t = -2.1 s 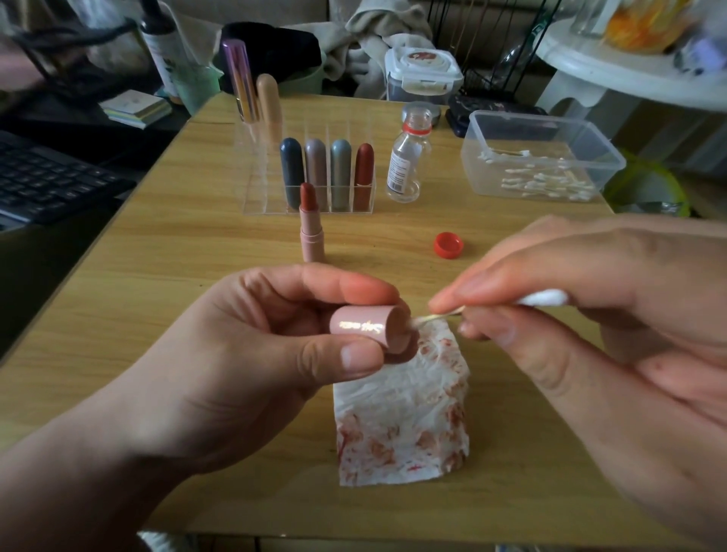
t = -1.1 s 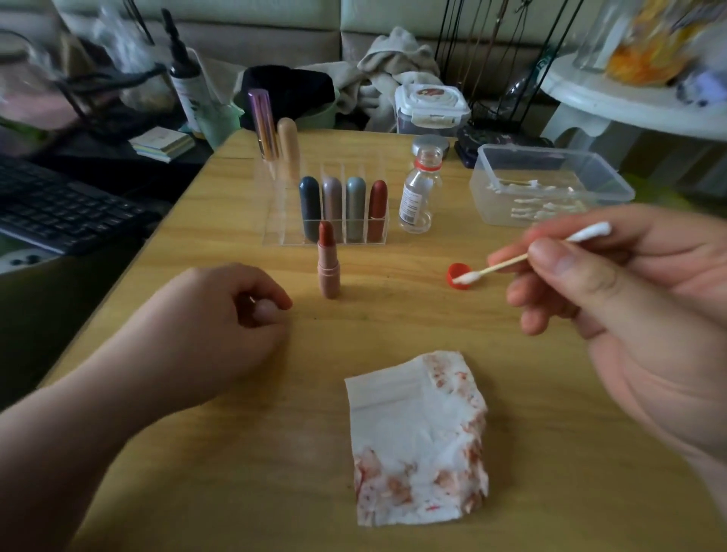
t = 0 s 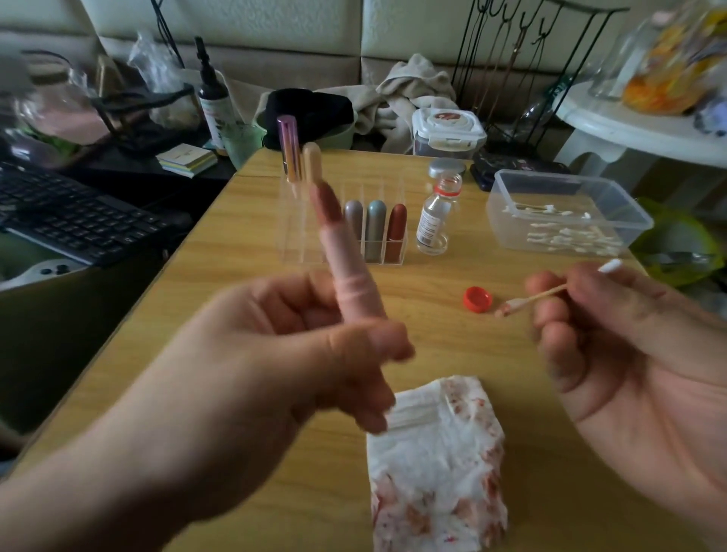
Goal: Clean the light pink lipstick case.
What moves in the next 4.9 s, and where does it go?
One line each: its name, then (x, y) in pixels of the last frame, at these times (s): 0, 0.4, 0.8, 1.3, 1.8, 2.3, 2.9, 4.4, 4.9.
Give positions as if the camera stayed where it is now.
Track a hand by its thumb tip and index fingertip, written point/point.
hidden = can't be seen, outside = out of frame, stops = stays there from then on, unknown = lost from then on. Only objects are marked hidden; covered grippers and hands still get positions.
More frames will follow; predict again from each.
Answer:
light pink lipstick tube: (350, 273) (406, 337) (425, 340) (423, 342) (422, 343) (420, 341) (435, 345) stops
cotton swab: (559, 288) (495, 353) (485, 358) (479, 360) (470, 363) (473, 360) (473, 361) (476, 362) (485, 361)
left hand: (398, 357)/(391, 345) (444, 415)/(458, 405) (456, 397)/(485, 394) (461, 418)/(467, 398) (455, 416)/(461, 391) (465, 427)/(450, 391) (458, 429)/(439, 389) (472, 458)/(461, 406) (451, 418)/(466, 393)
right hand: (622, 308)/(592, 292) (530, 388)/(515, 369) (490, 374)/(483, 369) (478, 366)/(470, 371) (468, 372)/(472, 376) (469, 366)/(474, 371) (470, 372)/(475, 375) (483, 371)/(492, 382) (486, 356)/(496, 376)

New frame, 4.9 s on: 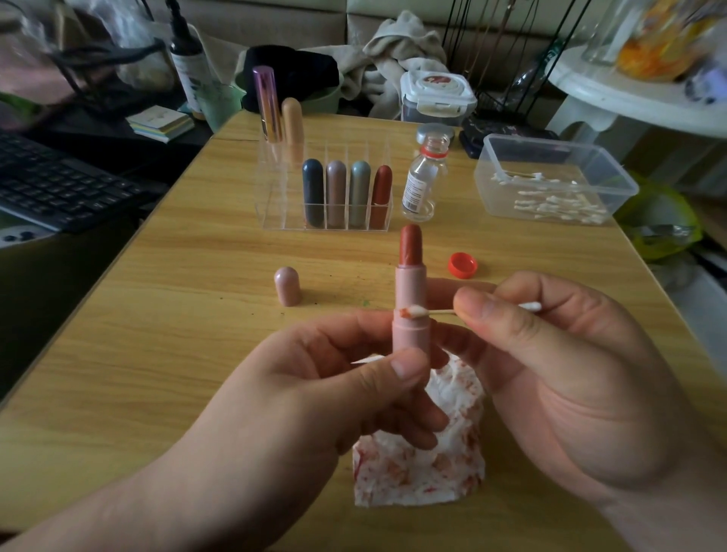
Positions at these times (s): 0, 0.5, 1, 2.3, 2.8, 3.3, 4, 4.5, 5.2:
light pink lipstick tube: (411, 300) (422, 300) (408, 295) (362, 277) (368, 289) (420, 309) (406, 296) (447, 315) (458, 346)
cotton swab: (465, 311) (463, 312) (466, 309) (504, 261) (476, 271) stops
stained white tissue: (423, 453) (423, 453) (423, 453) (423, 453) (423, 453) (423, 430) (432, 401) (449, 411) (461, 412)
left hand: (430, 369)/(446, 346) (431, 376)/(435, 337) (431, 359)/(438, 344) (388, 331)/(388, 322) (400, 346)/(398, 313) (451, 397)/(433, 366) (433, 390)/(414, 340) (440, 389)/(434, 362) (456, 446)/(433, 389)
right hand: (467, 307)/(476, 327) (469, 306)/(471, 332) (469, 304)/(471, 325) (493, 258)/(490, 263) (455, 323)/(483, 309) (465, 375)/(447, 285) (442, 335)/(415, 315) (473, 340)/(434, 332) (441, 385)/(449, 358)

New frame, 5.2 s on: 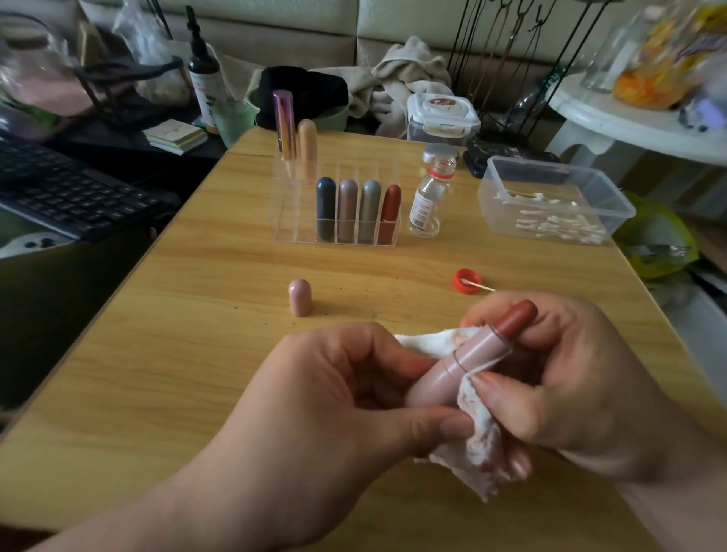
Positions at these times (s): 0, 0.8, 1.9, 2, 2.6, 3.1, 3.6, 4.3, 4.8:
light pink lipstick tube: (468, 359) (481, 358) (480, 354) (467, 360) (470, 350) (433, 338) (329, 202) (359, 266) (355, 263)
stained white tissue: (473, 419) (470, 414) (471, 401) (457, 404) (466, 407) (436, 420) (486, 374) stops
left hand: (466, 451)/(444, 398) (457, 403)/(452, 386) (445, 385)/(449, 379) (442, 422)/(425, 359) (457, 370)/(459, 382) (439, 378)/(412, 371) (352, 246)/(342, 217) (368, 290)/(361, 271) (370, 312)/(339, 250)
right hand: (451, 395)/(459, 369) (456, 391)/(465, 366) (471, 374)/(468, 356) (470, 377)/(467, 359) (466, 372)/(462, 356) (415, 384)/(405, 349) (463, 344)/(453, 334) (460, 330)/(453, 333) (470, 318)/(457, 321)

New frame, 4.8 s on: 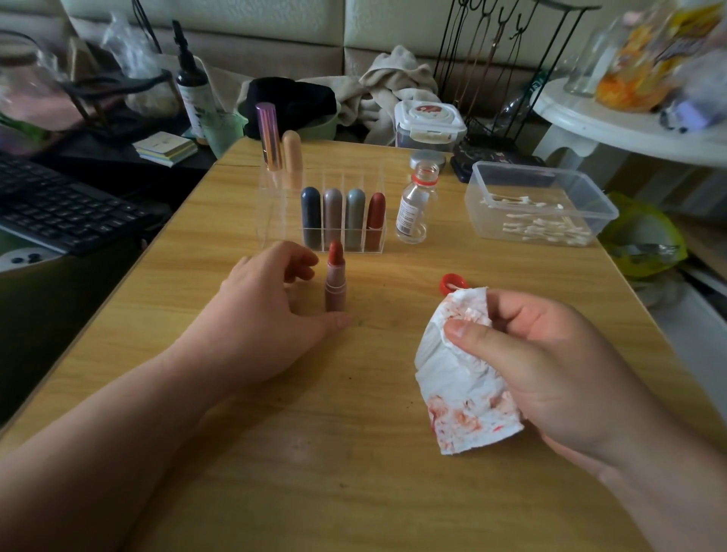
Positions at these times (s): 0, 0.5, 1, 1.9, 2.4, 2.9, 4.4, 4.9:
light pink lipstick cap: hidden (296, 305) (389, 313) (384, 329) (388, 341) (404, 355) (417, 345) (366, 296)
stained white tissue: (466, 376) (478, 388) (518, 404) (433, 355) (426, 378) (473, 441) (570, 500) (450, 428)
left hand: (354, 320)/(323, 258) (336, 314)/(322, 323) (376, 265)/(414, 325) (384, 304)/(415, 327) (386, 318)/(408, 341) (409, 377)/(417, 323) (447, 382)/(439, 338) (381, 321)/(398, 315)
right hand: (452, 324)/(439, 327) (447, 348)/(431, 332) (490, 288)/(418, 311) (430, 337)/(414, 321) (413, 360)/(376, 360) (435, 397)/(379, 370) (460, 400)/(391, 361) (400, 353)/(338, 327)

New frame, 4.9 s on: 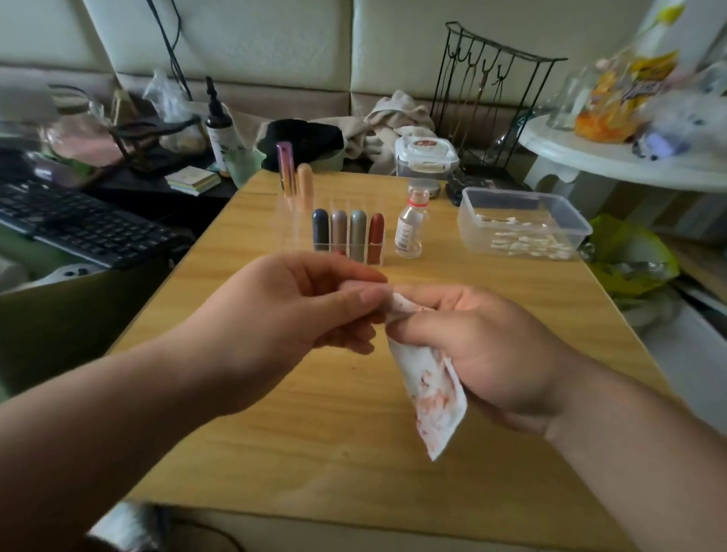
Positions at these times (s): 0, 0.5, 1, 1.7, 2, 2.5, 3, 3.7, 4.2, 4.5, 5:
light pink lipstick cap: (366, 289) (381, 283) (397, 311) (405, 300) (390, 309) (367, 297) (293, 286) (310, 264) (322, 249) (352, 252) (379, 269)
light pink lipstick tube: (339, 264) (339, 264) (339, 264) (339, 264) (339, 264) (339, 264) (339, 264) (322, 247) (314, 224) (334, 230) (352, 257)
stained white tissue: (428, 381) (431, 358) (479, 382) (486, 385) (434, 359) (438, 363) (441, 365) (452, 371) stops
left hand: (375, 301)/(390, 300) (382, 257)/(404, 292) (391, 319)/(406, 289) (387, 304)/(398, 284) (388, 286)/(391, 307) (384, 314)/(379, 287) (308, 269)/(301, 299) (291, 289)/(315, 288) (341, 267)/(354, 266) (374, 267)/(376, 279) (387, 283)/(386, 316)
right hand: (393, 333)/(343, 311) (399, 313)/(353, 296) (420, 358)/(387, 355) (405, 350)/(385, 313) (407, 324)/(361, 310) unknown

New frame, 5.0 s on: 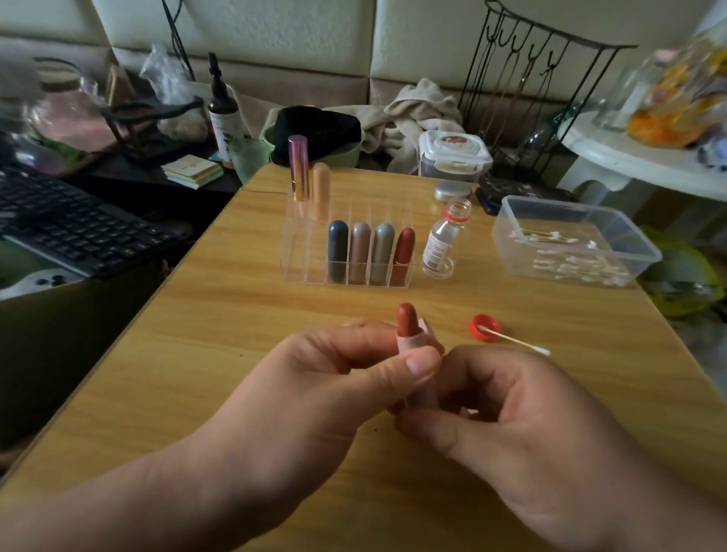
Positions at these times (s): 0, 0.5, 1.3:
left hand: (437, 350)/(434, 394) (444, 362)/(431, 413) (429, 365)/(419, 411)
right hand: (397, 431)/(399, 399) (389, 425)/(395, 411) (397, 420)/(381, 414)

